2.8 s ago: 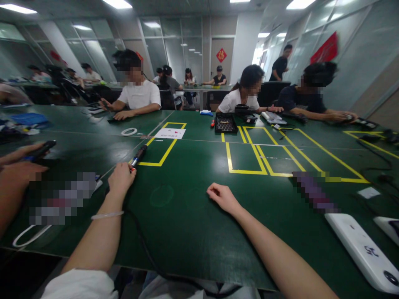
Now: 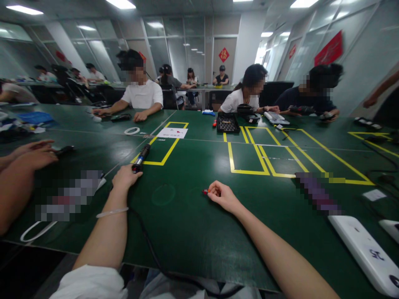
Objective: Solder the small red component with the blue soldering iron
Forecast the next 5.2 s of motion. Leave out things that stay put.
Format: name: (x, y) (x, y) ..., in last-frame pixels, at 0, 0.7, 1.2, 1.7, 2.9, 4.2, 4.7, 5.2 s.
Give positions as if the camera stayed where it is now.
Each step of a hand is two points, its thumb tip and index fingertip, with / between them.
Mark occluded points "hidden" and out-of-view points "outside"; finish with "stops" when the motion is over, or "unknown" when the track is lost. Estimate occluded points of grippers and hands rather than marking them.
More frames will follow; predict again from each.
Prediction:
blue and black soldering iron: (141, 159) (187, 166) (213, 177) (214, 177) (152, 159) stops
left hand: (143, 172)/(135, 167) (185, 182)/(181, 171) (204, 197)/(207, 183) (208, 197)/(209, 181) (146, 170)/(141, 169) (209, 193)/(213, 187) (208, 187)/(212, 184) (206, 187)/(207, 188)

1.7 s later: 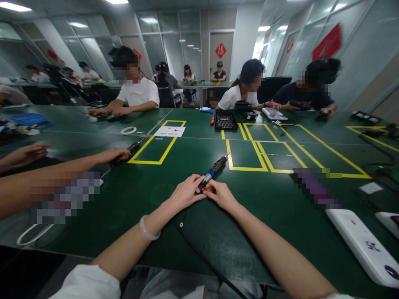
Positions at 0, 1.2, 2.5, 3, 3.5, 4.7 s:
blue and black soldering iron: (210, 175) (148, 158) (148, 161) (148, 161) (148, 161) (185, 166)
left hand: (205, 195)/(206, 179) (143, 170)/(138, 168) (206, 191)/(211, 185) (205, 186)/(209, 182) (203, 186)/(204, 186) (183, 183)/(181, 171)

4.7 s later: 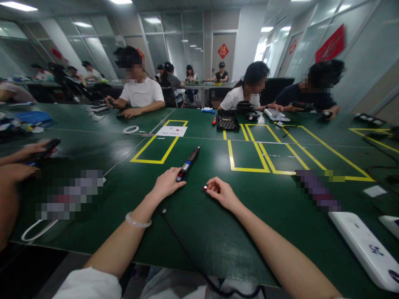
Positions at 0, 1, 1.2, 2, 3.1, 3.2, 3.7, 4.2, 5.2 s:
blue and black soldering iron: (188, 165) (212, 175) (212, 174) (156, 161) (138, 160) (138, 160) (138, 160) (138, 160) (150, 158)
left hand: (185, 182)/(183, 170) (206, 194)/(207, 178) (207, 193)/(207, 176) (153, 173)/(149, 164) (198, 181)/(203, 176) (206, 185)/(210, 179) (207, 184)/(210, 181) (204, 184)/(206, 184) (154, 172)/(147, 167)

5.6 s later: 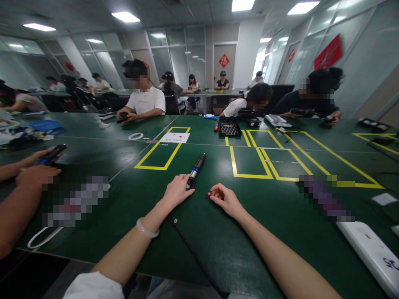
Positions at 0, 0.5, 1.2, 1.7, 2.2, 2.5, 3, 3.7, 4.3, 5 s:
blue and black soldering iron: (195, 172) (213, 180) (213, 180) (214, 180) (214, 179) (207, 176) (161, 167) (147, 164) stops
left hand: (193, 190)/(191, 176) (207, 201)/(208, 184) (208, 201)/(210, 184) (209, 201)/(210, 184) (209, 198)/(210, 182) (201, 194)/(201, 179) (158, 178)/(155, 170) (142, 174)/(139, 175) (212, 194)/(216, 188) (211, 194)/(212, 192)
right hand: (211, 197)/(211, 193) (211, 198)/(210, 198) (210, 198)/(206, 198) (210, 198)/(205, 198) (210, 196)/(208, 198) (211, 197)/(208, 196) (211, 198)/(209, 198) (211, 198)/(209, 200) (211, 199)/(208, 191) (210, 195)/(212, 194)

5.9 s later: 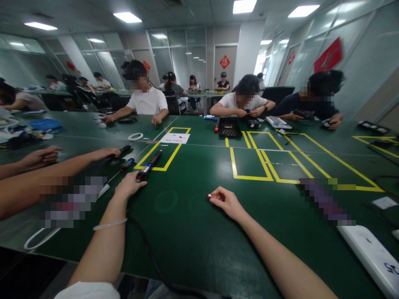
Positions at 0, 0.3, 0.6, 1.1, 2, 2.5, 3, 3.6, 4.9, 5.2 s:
blue and black soldering iron: (148, 167) (150, 167) (169, 169) (212, 181) (216, 183) (216, 183) (183, 174) (144, 165) (148, 168) (148, 168)
left hand: (146, 181)/(139, 172) (152, 182)/(145, 173) (170, 184)/(164, 173) (204, 203)/(206, 186) (208, 207)/(211, 188) (211, 203)/(211, 186) (178, 188)/(177, 175) (140, 177)/(135, 173) (214, 195)/(219, 188) (214, 193)/(217, 188)
right hand: (210, 200)/(213, 199) (211, 199)/(213, 198) (212, 199)/(213, 197) (212, 200)/(215, 199) (210, 204)/(212, 202) (212, 199)/(212, 200) (215, 198)/(213, 198) (214, 199)/(213, 201) (212, 201)/(211, 198) (215, 193)/(216, 198)

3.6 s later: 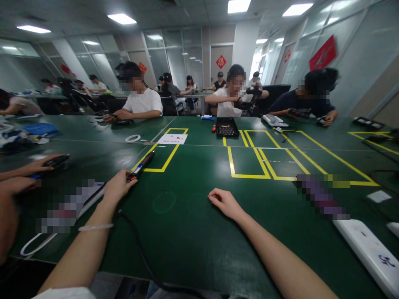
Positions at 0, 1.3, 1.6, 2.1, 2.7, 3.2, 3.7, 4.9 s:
blue and black soldering iron: (140, 167) (143, 169) (143, 169) (143, 169) (151, 168) (157, 167) (202, 178) (209, 179)
left hand: (136, 179)/(131, 175) (210, 194)/(215, 188) (209, 193)/(213, 188) (208, 195)/(210, 193) unknown

